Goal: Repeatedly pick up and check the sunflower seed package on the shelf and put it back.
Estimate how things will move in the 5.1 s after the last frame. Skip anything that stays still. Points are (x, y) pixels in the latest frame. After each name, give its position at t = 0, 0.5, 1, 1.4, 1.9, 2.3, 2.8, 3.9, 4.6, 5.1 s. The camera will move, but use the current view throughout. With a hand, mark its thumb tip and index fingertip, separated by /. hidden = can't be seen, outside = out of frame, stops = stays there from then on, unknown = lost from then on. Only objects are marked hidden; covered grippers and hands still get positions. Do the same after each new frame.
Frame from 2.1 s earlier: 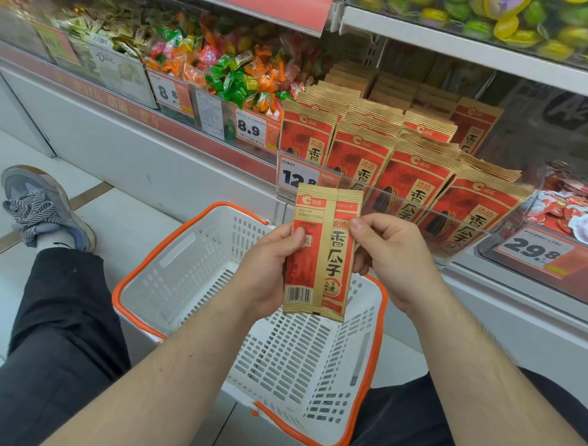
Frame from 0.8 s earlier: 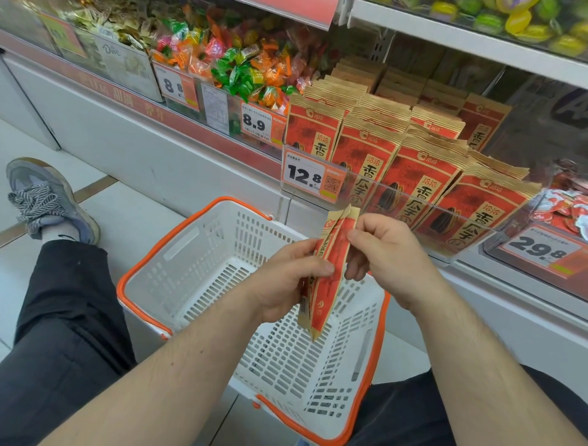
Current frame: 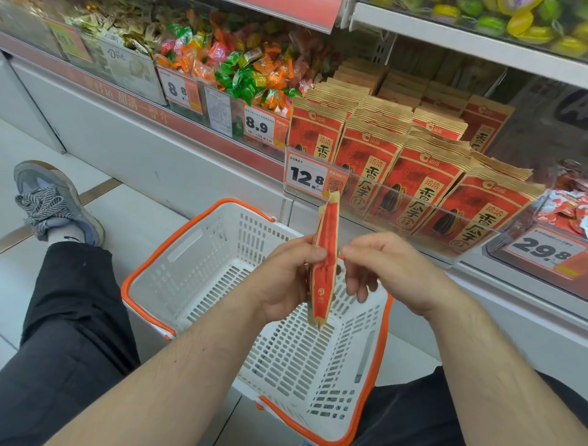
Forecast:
red and tan sunflower seed packet: (324, 260) (322, 257) (312, 255) (344, 239) (337, 247) (317, 260) (315, 265) (573, 161) (523, 131) (478, 146)
left hand: (332, 257)/(341, 251) (323, 253)/(332, 250) (314, 250)/(340, 241) (311, 229)/(333, 237) (303, 238)/(326, 235) (304, 248)/(313, 258) (304, 247)/(314, 265) (515, 70)/(507, 68) (477, 193)/(487, 158) (481, 191)/(485, 164)
right hand: (333, 252)/(347, 278) (330, 297)/(330, 311) (324, 276)/(338, 270) (322, 262)/(340, 235) (320, 264)/(359, 250) (327, 247)/(323, 264) (322, 259)/(321, 269) (579, 188)/(574, 179) (550, 138)/(543, 126) (510, 127)/(503, 127)

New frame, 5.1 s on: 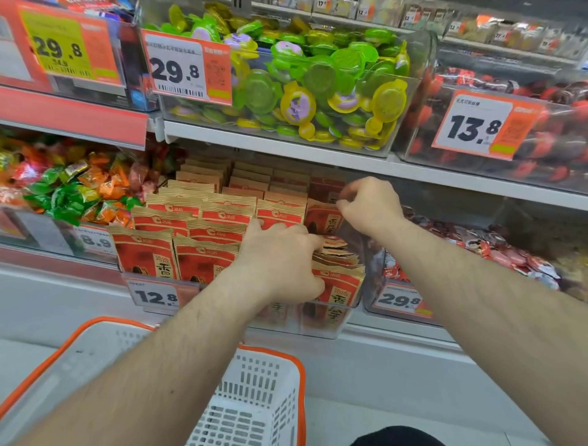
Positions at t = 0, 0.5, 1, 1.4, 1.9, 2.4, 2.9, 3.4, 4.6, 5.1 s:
red and tan sunflower seed packet: (324, 219) (327, 232) hidden hidden hidden hidden hidden hidden hidden hidden
red and tan sunflower seed packet: hidden hidden (322, 226) (323, 217) (243, 239) (197, 356) (198, 369) (197, 401) (183, 366) (179, 357)
left hand: (325, 275)/(326, 242) (326, 274)/(324, 245) (326, 274)/(326, 243) (323, 224)/(298, 175) (206, 187)/(210, 190) (174, 334)/(189, 327) (181, 348)/(189, 340) (160, 342)/(187, 336) (167, 358)/(187, 333) (171, 363)/(172, 327)
right hand: (341, 201)/(338, 200) (299, 212)/(315, 216) (333, 223)/(339, 233) (340, 211)/(340, 213) (257, 202)/(261, 193) (219, 336)/(217, 336) (224, 345)/(222, 346) (219, 346)/(214, 365) (195, 443)/(190, 370) outside/(193, 352)

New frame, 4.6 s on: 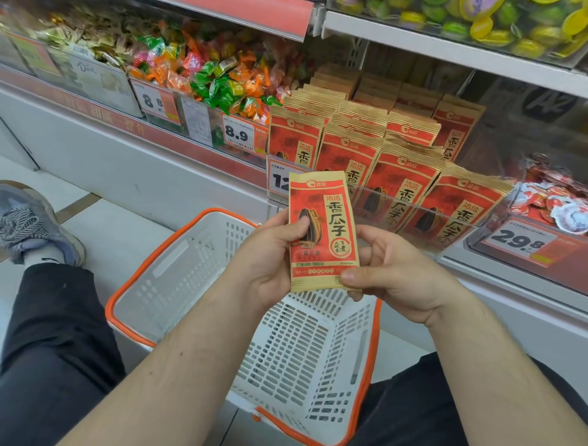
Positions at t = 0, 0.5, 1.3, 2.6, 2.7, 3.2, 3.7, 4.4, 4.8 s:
red and tan sunflower seed packet: (322, 231) (316, 225) (321, 279) (309, 256) (309, 256) (314, 254) (319, 263) (316, 259) (317, 249)
left hand: (311, 222)/(322, 211) (311, 227)/(310, 203) (322, 295)/(346, 262) (313, 272)/(320, 253) (312, 270)/(323, 250) (303, 264)/(332, 240) (294, 236)/(320, 236) (290, 230)/(316, 234) (301, 236)/(314, 228)
right hand: (337, 281)/(324, 237) (336, 298)/(326, 226) (336, 237)/(332, 252) (318, 299)/(328, 314) (316, 300)/(323, 314) (319, 253)/(320, 244) (344, 227)/(337, 246) (341, 237)/(334, 254) (332, 251)/(330, 262)

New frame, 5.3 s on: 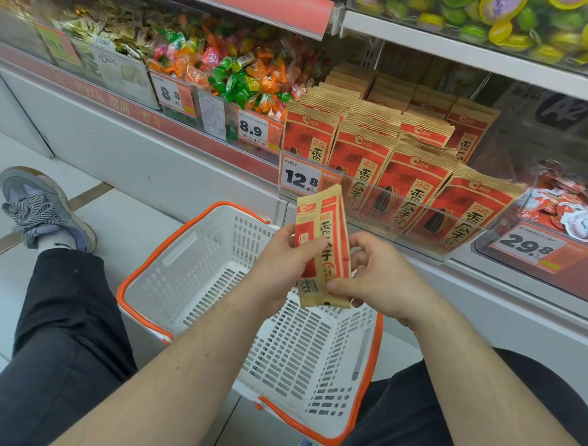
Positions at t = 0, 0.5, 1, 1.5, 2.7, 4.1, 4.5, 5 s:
red and tan sunflower seed packet: (322, 248) (332, 275) (322, 259) (316, 251) (324, 258) outside outside (485, 142)
left hand: (326, 239)/(317, 227) (345, 289)/(347, 252) (341, 265)/(339, 251) (326, 252)/(327, 245) (310, 232)/(319, 234) (495, 134)/(475, 107) (460, 182)/(477, 144) (451, 184)/(458, 171)
right hand: (326, 286)/(331, 251) (351, 234)/(340, 255) (339, 239)/(340, 260) (324, 287)/(332, 307) (329, 244)/(339, 245) outside/(585, 169) outside/(578, 127) (489, 137)/(481, 138)

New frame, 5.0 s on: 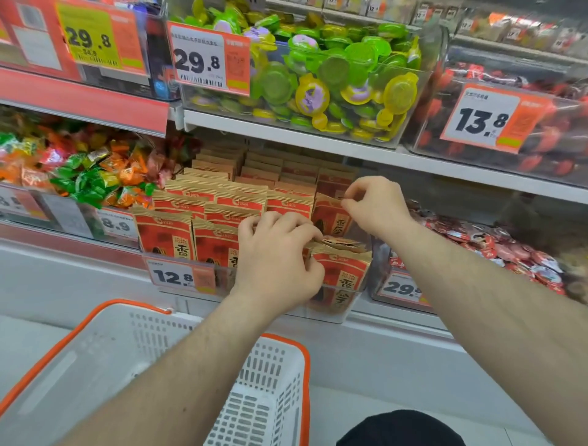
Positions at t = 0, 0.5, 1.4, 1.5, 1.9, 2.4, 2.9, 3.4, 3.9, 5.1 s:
red and tan sunflower seed packet: (332, 217) (336, 231) hidden hidden hidden hidden hidden hidden hidden hidden
red and tan sunflower seed packet: (334, 182) (334, 182) (335, 196) (327, 188) (277, 200) (192, 328) (185, 347) (174, 381) (189, 359) (182, 384)
left hand: (313, 261)/(320, 244) (317, 255)/(321, 243) (325, 226)/(311, 186) (327, 207)/(307, 161) (255, 172)/(254, 160) (176, 292)/(187, 282) (165, 341)/(169, 331) (159, 336)/(168, 323) (185, 360)/(193, 338) (191, 368)/(193, 361)
right hand: (346, 200)/(340, 201) (315, 187)/(329, 208) (340, 171)/(343, 175) (338, 160)/(340, 164) (282, 166)/(283, 172) (230, 279)/(223, 284) (220, 322)/(202, 327) (217, 321)/(214, 319) (209, 337)/(215, 355) (182, 420)/(199, 379)

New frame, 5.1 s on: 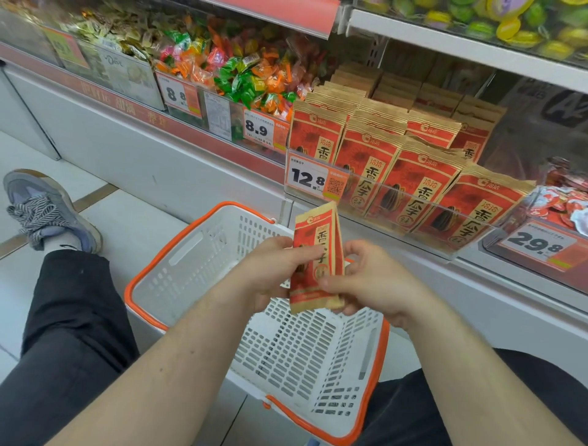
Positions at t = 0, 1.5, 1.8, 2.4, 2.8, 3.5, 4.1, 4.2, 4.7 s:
red and tan sunflower seed packet: (317, 258) (314, 254) (309, 251) (315, 252) (324, 259) (312, 250) (314, 257) (311, 259) (328, 276)
left hand: (323, 250)/(318, 250) (322, 254)/(319, 252) (323, 254)/(322, 252) (308, 235)/(323, 227) (322, 257)/(330, 239) (301, 228)/(322, 230) (314, 238)/(319, 243) (328, 252)/(324, 250) (336, 286)/(344, 267)
right hand: (316, 283)/(326, 262) (323, 285)/(328, 304) (317, 282)/(323, 299) (323, 245)/(327, 248) (347, 228)/(351, 249) (328, 263)/(331, 264) (317, 282)/(331, 275) (310, 289)/(326, 278) (340, 238)/(334, 255)

